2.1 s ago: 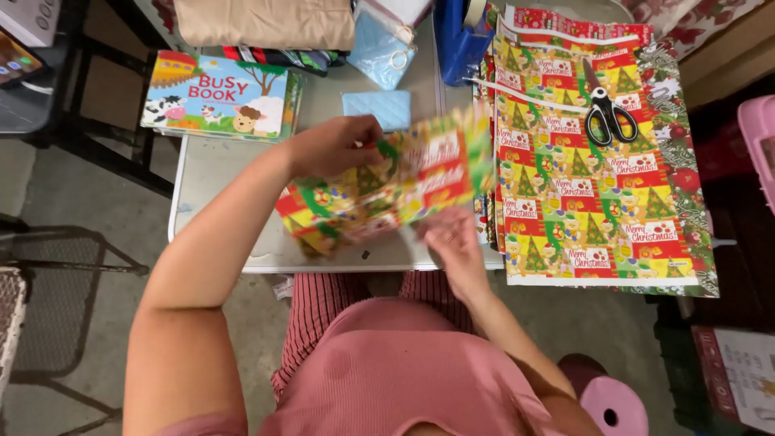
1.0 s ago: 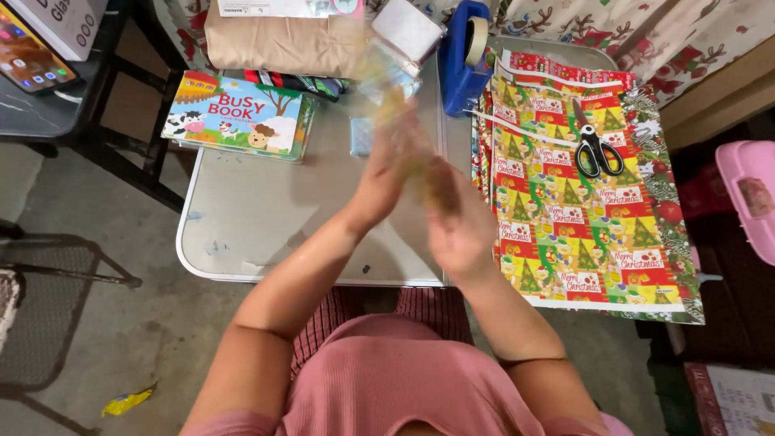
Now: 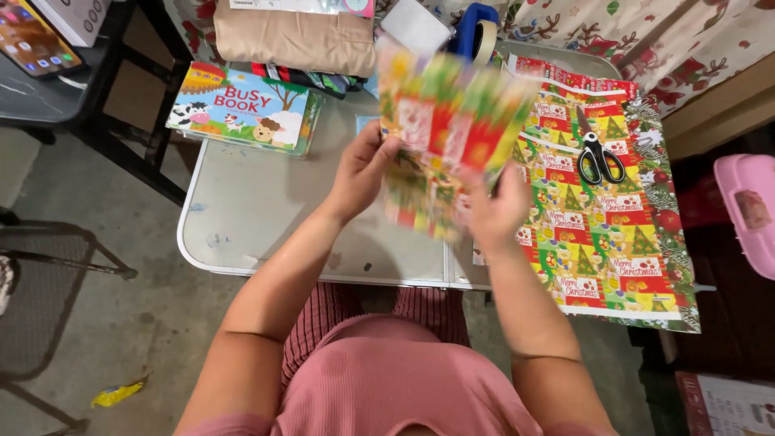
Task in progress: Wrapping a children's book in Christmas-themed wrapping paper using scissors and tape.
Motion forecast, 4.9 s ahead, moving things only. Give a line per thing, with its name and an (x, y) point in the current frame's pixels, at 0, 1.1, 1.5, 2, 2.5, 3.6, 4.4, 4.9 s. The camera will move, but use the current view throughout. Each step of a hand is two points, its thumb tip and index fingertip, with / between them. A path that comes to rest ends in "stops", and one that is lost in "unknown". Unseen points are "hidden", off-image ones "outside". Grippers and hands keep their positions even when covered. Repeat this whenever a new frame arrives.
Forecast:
gift wrapped in Christmas paper: (448, 139) (458, 254) (451, 212) (435, 186) (407, 206) (405, 203) (397, 194) (397, 195)
left hand: (388, 142)/(396, 137) (419, 265)/(410, 246) (422, 184)/(407, 207) (369, 218)/(385, 219) (366, 278)/(393, 256) (354, 277)/(362, 280) (411, 280)/(400, 281) (410, 280)/(402, 281)
right hand: (462, 173)/(484, 166) (480, 278)/(506, 250) (504, 209)/(507, 200) (497, 242)/(477, 232) (432, 287)/(415, 272) (426, 289)/(424, 286) (413, 275)/(415, 271) (413, 275)/(418, 272)

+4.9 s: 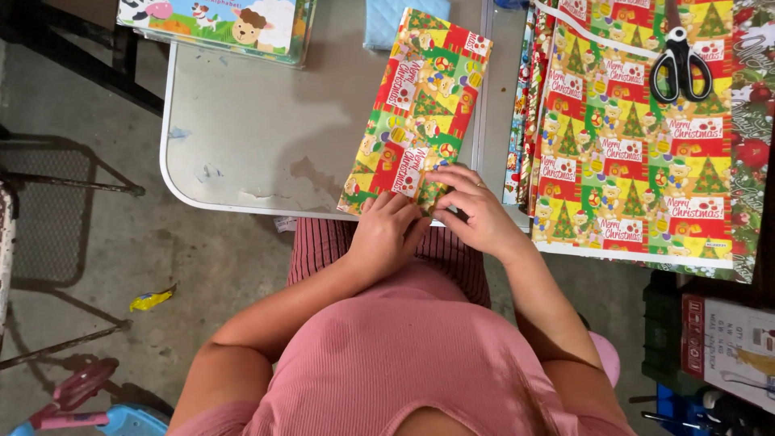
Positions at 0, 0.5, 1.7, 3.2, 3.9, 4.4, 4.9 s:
left hand: (428, 220)/(418, 220) (397, 225)/(395, 224) (383, 210)/(359, 209) (405, 222)/(405, 207) (398, 197)/(381, 192) (391, 201)/(378, 187) (393, 187)/(378, 179)
right hand: (431, 214)/(437, 211) (426, 226)/(428, 225) (444, 217)/(460, 225) (441, 223)/(441, 213) (449, 205)/(451, 203) (449, 204)/(450, 197) (441, 193)/(453, 196)

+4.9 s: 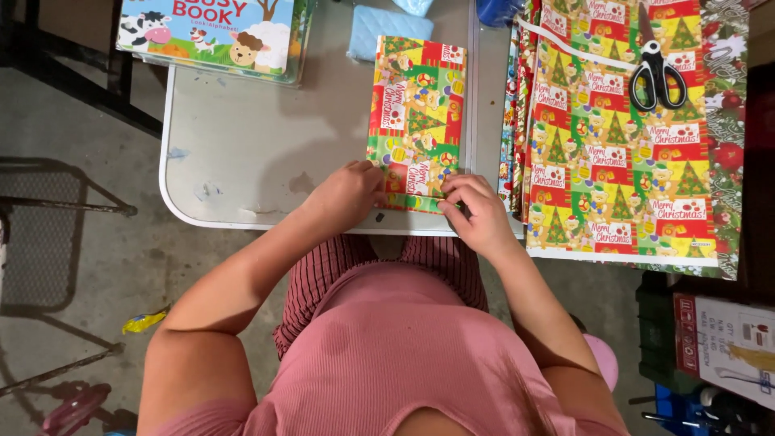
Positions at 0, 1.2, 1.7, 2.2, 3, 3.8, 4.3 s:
left hand: (388, 199)/(374, 191) (383, 210)/(355, 207) (381, 207)/(351, 207) (400, 237)/(406, 218) (377, 230)/(397, 208) stops
right hand: (435, 203)/(447, 206) (439, 213)/(452, 218) (439, 215)/(457, 222) (432, 213)/(411, 206) (479, 224)/(460, 218) outside (490, 45)/(482, 59)

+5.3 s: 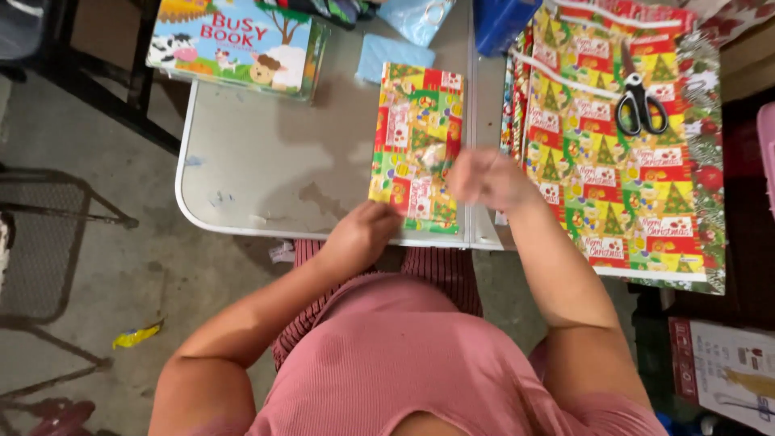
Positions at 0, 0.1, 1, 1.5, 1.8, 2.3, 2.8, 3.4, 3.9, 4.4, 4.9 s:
strip of clear tape: (436, 157) (424, 220) (414, 231) (412, 218) (413, 217) (412, 218) (414, 219) (421, 221) hidden hidden hidden
left hand: (396, 228)/(396, 229) (402, 234)/(402, 218) (398, 241)/(397, 217) (397, 220)/(394, 199) (399, 218)/(392, 191) (402, 221)/(392, 187) (397, 217)/(391, 186) (397, 222)/(391, 182) (401, 219)/(391, 185) (383, 219)/(361, 184) (409, 261)/(412, 211)
right hand: (468, 164)/(464, 184) (439, 227)/(443, 239) (433, 228)/(437, 237) (429, 222)/(443, 230) (427, 220)/(443, 228) (429, 220)/(441, 229) (421, 218)/(438, 220) (443, 220)/(473, 235) (422, 225)/(432, 206) (414, 230)/(426, 212) (417, 213)/(428, 210)

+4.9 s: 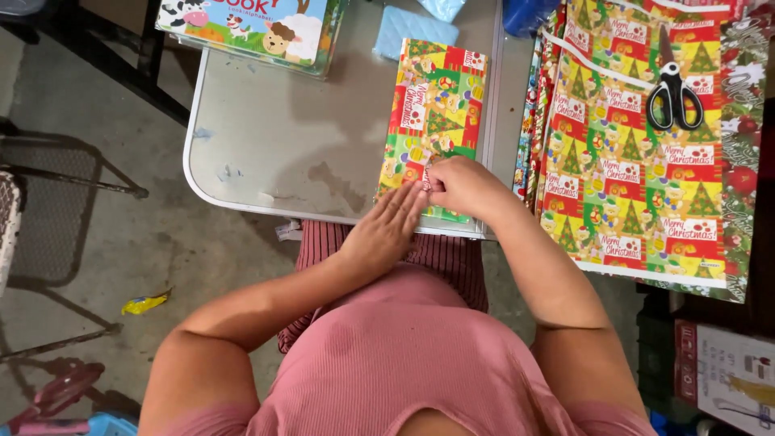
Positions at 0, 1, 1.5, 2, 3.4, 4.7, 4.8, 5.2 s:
gift wrapped in Christmas paper: (432, 131) (423, 144) (420, 146) (423, 146) (433, 171) (449, 154) (445, 147) (443, 134)
left hand: (419, 247)/(426, 195) (415, 234)/(424, 209) (400, 229)/(403, 218) (394, 230)/(397, 221) (410, 253)/(411, 246) (415, 176)/(352, 110) (406, 153)/(339, 97) (379, 106)/(369, 97)
right hand: (430, 198)/(443, 196) (485, 222)/(467, 193) (473, 222)/(457, 206) (464, 230)/(463, 211) (480, 218)/(491, 214) (504, 210)/(516, 215) (539, 212)/(553, 210) (471, 240)/(467, 244)

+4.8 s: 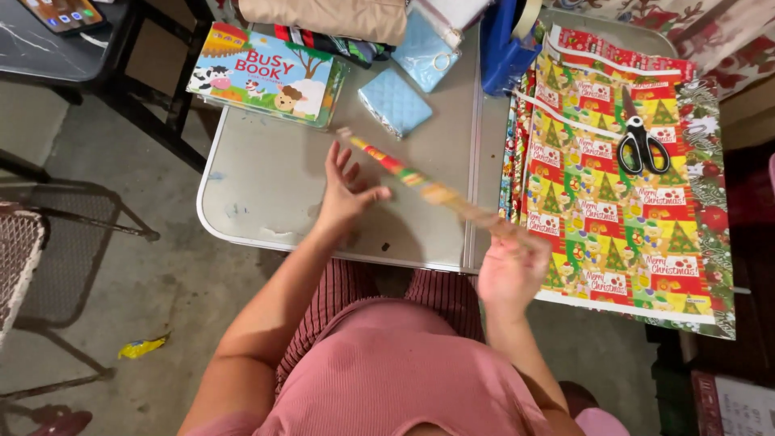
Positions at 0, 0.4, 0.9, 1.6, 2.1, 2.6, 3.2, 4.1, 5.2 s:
gift wrapped in Christmas paper: (424, 184) (423, 174) (433, 180) (444, 168) (453, 158) (471, 155) (477, 155) (446, 204) (448, 226)
left hand: (392, 191)/(334, 145) (367, 150)/(359, 143) (438, 119)/(433, 60) (458, 141)/(441, 129) (455, 150)/(444, 138) (414, 226)/(409, 217) (462, 202)/(437, 164) (399, 156)/(409, 149) (385, 209)/(383, 191)
right hand: (510, 241)/(522, 238) (453, 270)/(449, 274) (480, 135)/(483, 129) (487, 113)/(499, 132) (512, 110)/(516, 129) (535, 115)/(537, 125) (550, 123)/(549, 132) (491, 247)/(490, 205) (444, 188)/(435, 180)

